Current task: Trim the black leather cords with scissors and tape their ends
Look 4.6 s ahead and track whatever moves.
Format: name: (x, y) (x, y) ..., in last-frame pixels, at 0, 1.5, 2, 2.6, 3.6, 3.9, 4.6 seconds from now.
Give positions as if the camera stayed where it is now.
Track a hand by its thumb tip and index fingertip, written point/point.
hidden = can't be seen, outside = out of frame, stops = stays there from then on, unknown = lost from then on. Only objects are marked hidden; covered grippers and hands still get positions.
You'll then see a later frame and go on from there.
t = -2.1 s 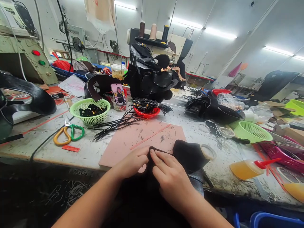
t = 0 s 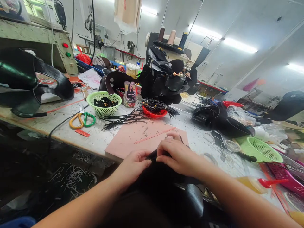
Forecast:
black molded leather mask: (164, 184) (164, 185) (169, 182) (171, 181) (177, 175) (174, 176) (168, 174)
left hand: (156, 163)/(159, 156) (155, 157)/(162, 156) (158, 157)/(162, 159) (162, 158)/(164, 158) (165, 158)/(170, 157) (164, 159)/(170, 157) (167, 147)/(172, 145)
right hand: (159, 157)/(161, 159) (159, 154)/(161, 155) (165, 152)/(168, 155) (172, 150)/(170, 151) (173, 139)/(171, 140) (168, 138)/(169, 142) (167, 138)/(171, 143)

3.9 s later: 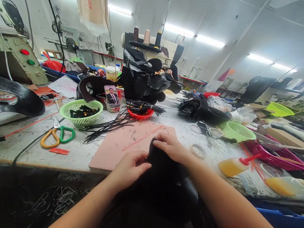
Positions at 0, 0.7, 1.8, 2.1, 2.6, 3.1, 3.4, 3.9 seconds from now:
black molded leather mask: (164, 181) (158, 179) (167, 195) (172, 202) (173, 183) (194, 204) (183, 196) outside
left hand: (151, 165)/(158, 161) (154, 152)/(159, 148) (140, 181)/(143, 182) (138, 222)/(156, 206) outside/(159, 209) unknown
right hand: (154, 142)/(156, 144) (152, 142)/(157, 146) (175, 151)/(178, 155) (183, 168)/(193, 181) unknown

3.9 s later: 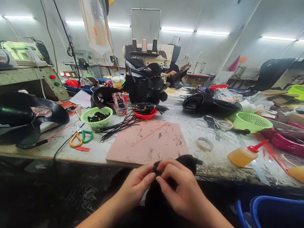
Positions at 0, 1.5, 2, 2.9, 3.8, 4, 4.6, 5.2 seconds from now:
black molded leather mask: (159, 193) (158, 189) (157, 188) (161, 192) (156, 188) (152, 184) (155, 186) (154, 183)
left hand: (156, 173)/(164, 167) (154, 164)/(161, 162) (154, 166)/(159, 159) (154, 165)/(154, 163) (158, 168)/(159, 163) (151, 163)/(152, 162) (153, 164)/(153, 167) (153, 164)/(154, 164)
right hand: (162, 178)/(163, 184) (162, 169)/(164, 176) (159, 173)/(159, 180) (163, 167)/(167, 168) (164, 166)/(163, 170) (164, 170)/(159, 168) (163, 166)/(162, 168) (163, 163)/(163, 165)

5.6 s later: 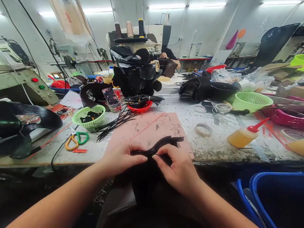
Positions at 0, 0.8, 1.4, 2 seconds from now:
black molded leather mask: (150, 177) (153, 176) (158, 170) (158, 170)
left hand: (148, 159)/(150, 158) (154, 155)/(156, 154) (157, 153)/(155, 154) (162, 148)/(157, 150)
right hand: (157, 156)/(157, 157) (163, 152)/(164, 153) (169, 148)/(170, 153) (168, 147)/(169, 150)

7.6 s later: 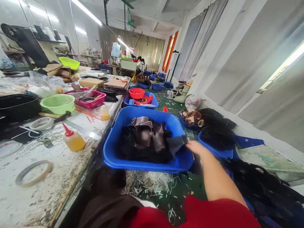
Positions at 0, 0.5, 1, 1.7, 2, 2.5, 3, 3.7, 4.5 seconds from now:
flat black leather piece: (176, 144) (121, 80) outside outside hidden hidden hidden hidden hidden
right hand: (189, 147)/(188, 149) (145, 108)/(144, 107) outside outside unknown

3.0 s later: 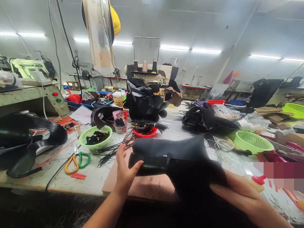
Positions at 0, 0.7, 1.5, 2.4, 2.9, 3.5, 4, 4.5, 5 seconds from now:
black molded leather mask: (176, 174) (225, 200) (172, 208) (161, 206) (161, 207) (158, 209) (153, 208) (149, 209) (144, 211)
flat black leather piece: (183, 155) (206, 152) (160, 184) (161, 178) (164, 179) (162, 181) (157, 181) (154, 182) (145, 194)
left hand: (139, 157)/(128, 144) (186, 179)/(199, 166) (161, 160)/(168, 160) (159, 160)/(162, 163) (157, 162)/(160, 168) (159, 167)/(167, 166) (157, 172)/(168, 161) (157, 174)/(167, 160) (159, 180)/(159, 169)
right hand: (207, 183)/(193, 170) (224, 158)/(206, 157) (179, 176)/(172, 173) (171, 174)/(173, 175) (174, 174)/(166, 171) (170, 174)/(160, 165) (164, 177)/(156, 164) (159, 187)/(155, 178) (159, 205)/(161, 208)

